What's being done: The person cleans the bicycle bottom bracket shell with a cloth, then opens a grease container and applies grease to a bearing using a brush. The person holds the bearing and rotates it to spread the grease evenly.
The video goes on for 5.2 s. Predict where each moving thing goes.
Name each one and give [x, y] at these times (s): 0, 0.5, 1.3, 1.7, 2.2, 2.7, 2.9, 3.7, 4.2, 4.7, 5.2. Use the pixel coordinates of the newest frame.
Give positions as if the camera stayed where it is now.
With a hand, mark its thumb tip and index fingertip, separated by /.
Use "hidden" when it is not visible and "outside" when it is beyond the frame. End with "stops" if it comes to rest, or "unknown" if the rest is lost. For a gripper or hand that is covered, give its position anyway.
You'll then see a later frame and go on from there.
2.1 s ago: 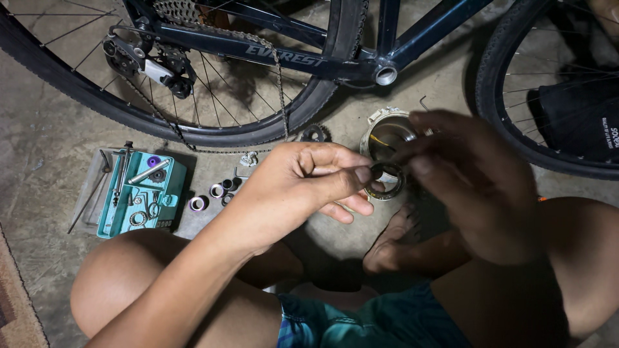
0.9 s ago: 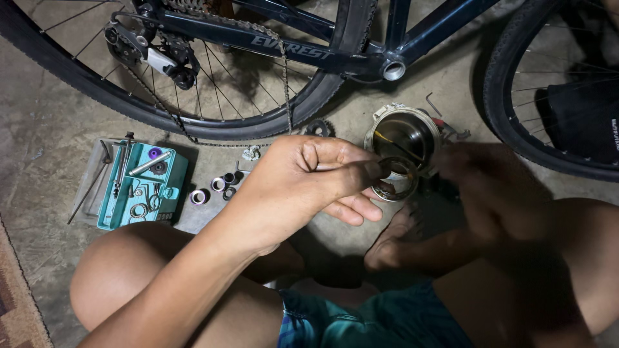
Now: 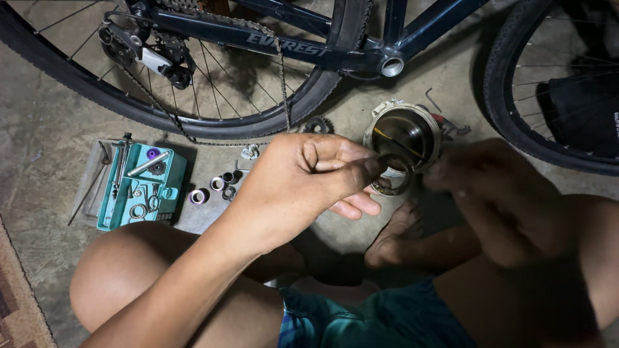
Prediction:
metal ring ball bearing: [392, 175] [402, 195] [405, 206] [400, 176] [388, 161] [370, 150] [374, 149] [387, 149] [395, 157] [387, 166] [388, 160]
left hand: [364, 172]/[378, 168] [372, 187]/[391, 182] [387, 197]/[396, 202] [364, 175]/[383, 171] [361, 158]/[373, 161] [346, 151]/[359, 147] [348, 149]/[359, 145] [360, 160]/[372, 149] [369, 157]/[383, 160] [370, 175]/[381, 183] [370, 164]/[387, 173]
right hand: [401, 252]/[436, 194] [394, 249]/[422, 175] [442, 199]/[425, 191] [397, 223]/[426, 192] [390, 229]/[399, 181] [365, 251]/[398, 152] [392, 207]/[381, 156] [394, 189]/[440, 115] [394, 202]/[427, 142] [405, 183]/[432, 127] [381, 233]/[407, 183]

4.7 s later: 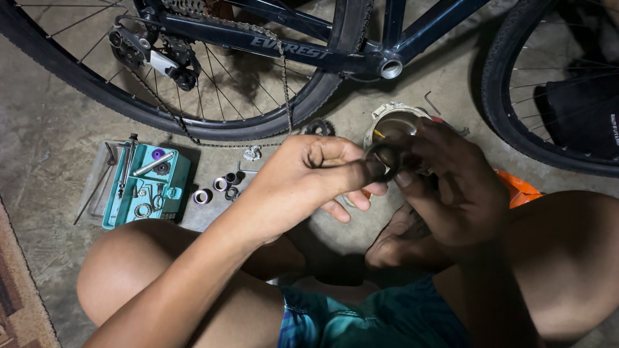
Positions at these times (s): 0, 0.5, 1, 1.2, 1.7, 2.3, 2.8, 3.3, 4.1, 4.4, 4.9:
metal ring ball bearing: [383, 162] [384, 156] [379, 153] [376, 154] [369, 144] [368, 142] [386, 164] [385, 158] [373, 150] [366, 144] [361, 142]
left hand: [367, 170]/[378, 180] [367, 159]/[384, 169] [358, 157]/[377, 162] [366, 159]/[377, 174] [360, 151]/[370, 167] [349, 144]/[368, 149] [365, 165]/[391, 158] [378, 175]/[397, 151] [349, 145]/[374, 136] [348, 146]/[373, 140] [347, 144]/[368, 138]
right hand: [401, 179]/[426, 125] [379, 227]/[403, 178] [365, 262]/[408, 179] [377, 220]/[401, 156] [374, 254]/[387, 155] [385, 218]/[405, 145] [385, 229]/[416, 142] [375, 229]/[390, 179] [367, 247]/[391, 147] [384, 211]/[410, 145] [374, 256]/[375, 174]

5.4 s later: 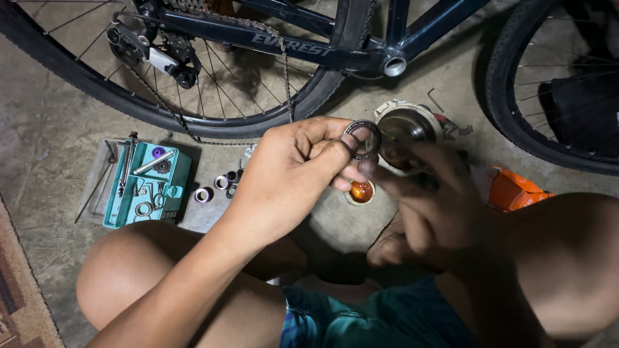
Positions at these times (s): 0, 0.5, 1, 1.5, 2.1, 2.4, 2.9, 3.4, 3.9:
metal ring ball bearing: [363, 140] [348, 138] [354, 137] [349, 132] [352, 154] [364, 169] [367, 169] [365, 165] [364, 164]
left hand: [348, 141]/[369, 135] [337, 140]/[355, 131] [343, 143]/[358, 138] [336, 136]/[354, 137] [336, 150]/[358, 147] [348, 160]/[370, 161] [349, 159]/[374, 161] [342, 155]/[367, 155] [339, 155]/[366, 155]
right hand: [362, 256]/[368, 164] [378, 218]/[385, 205] [366, 207]/[368, 199] [374, 198]/[370, 194] [428, 153]/[406, 136] [424, 167]/[403, 164] [418, 173]/[396, 168] [414, 169]/[389, 160] [417, 166]/[399, 166]

